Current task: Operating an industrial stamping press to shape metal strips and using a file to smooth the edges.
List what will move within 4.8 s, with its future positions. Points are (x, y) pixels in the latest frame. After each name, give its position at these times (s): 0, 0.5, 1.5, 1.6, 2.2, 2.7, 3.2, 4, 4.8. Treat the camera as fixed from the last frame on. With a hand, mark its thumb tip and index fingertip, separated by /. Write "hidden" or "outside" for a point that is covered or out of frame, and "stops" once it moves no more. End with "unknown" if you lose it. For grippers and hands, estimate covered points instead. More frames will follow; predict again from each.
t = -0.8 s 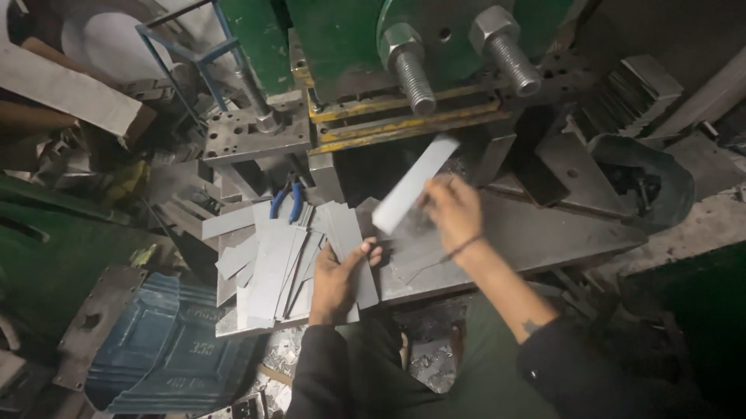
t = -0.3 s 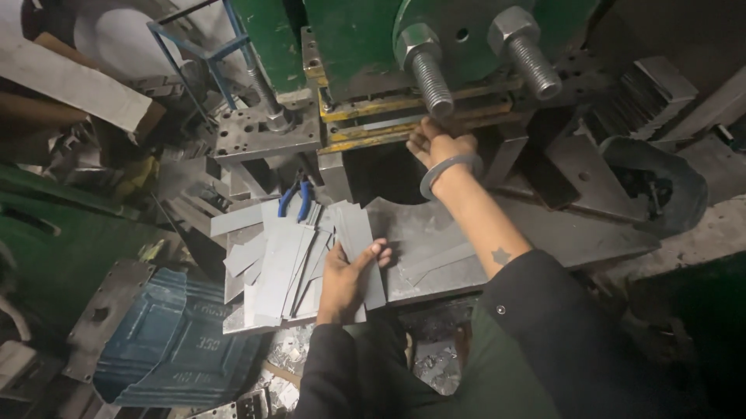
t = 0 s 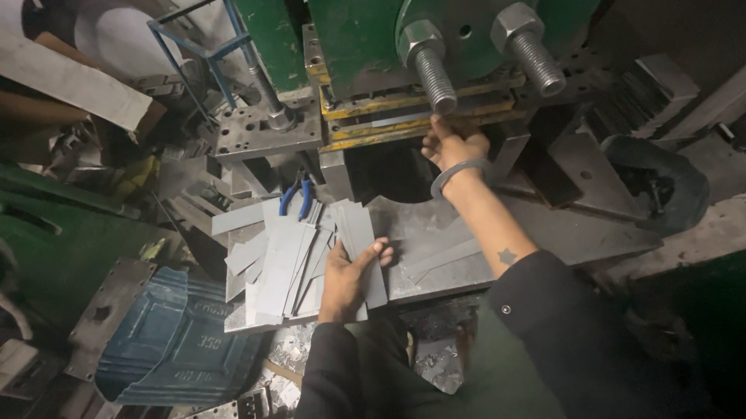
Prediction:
grey metal strip: (406, 119) (404, 120) (448, 236) (443, 239) (437, 243) (437, 243) (437, 243) hidden hidden
grey metal strip: hidden hidden (377, 251) (381, 251) (417, 122) (406, 120) (422, 163) (450, 239) (450, 239)
right hand: (438, 117)/(446, 125) (436, 118)/(446, 127) (454, 239)/(455, 245) (446, 235)/(449, 243) (427, 134)/(433, 131) (437, 124)/(437, 121) (444, 137)/(455, 126) (502, 202)/(519, 206) (524, 189)/(563, 164)

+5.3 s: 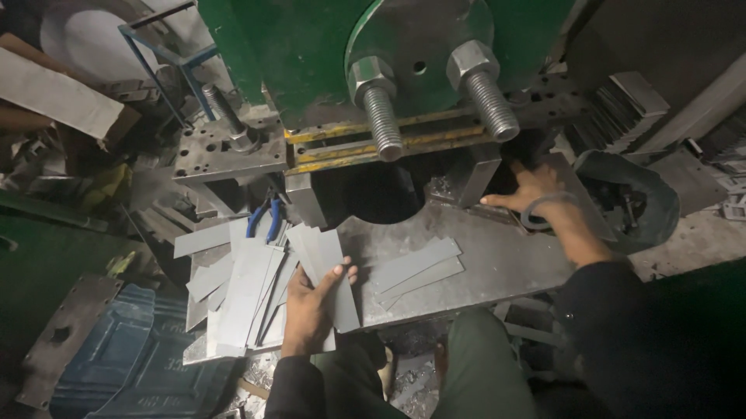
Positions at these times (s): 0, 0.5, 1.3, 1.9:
dark smartphone: (505, 179) (509, 186) (509, 191) (520, 197)
right hand: (484, 197)/(515, 166) (490, 208)/(520, 172) (494, 220)/(505, 184) (513, 229)/(537, 195)

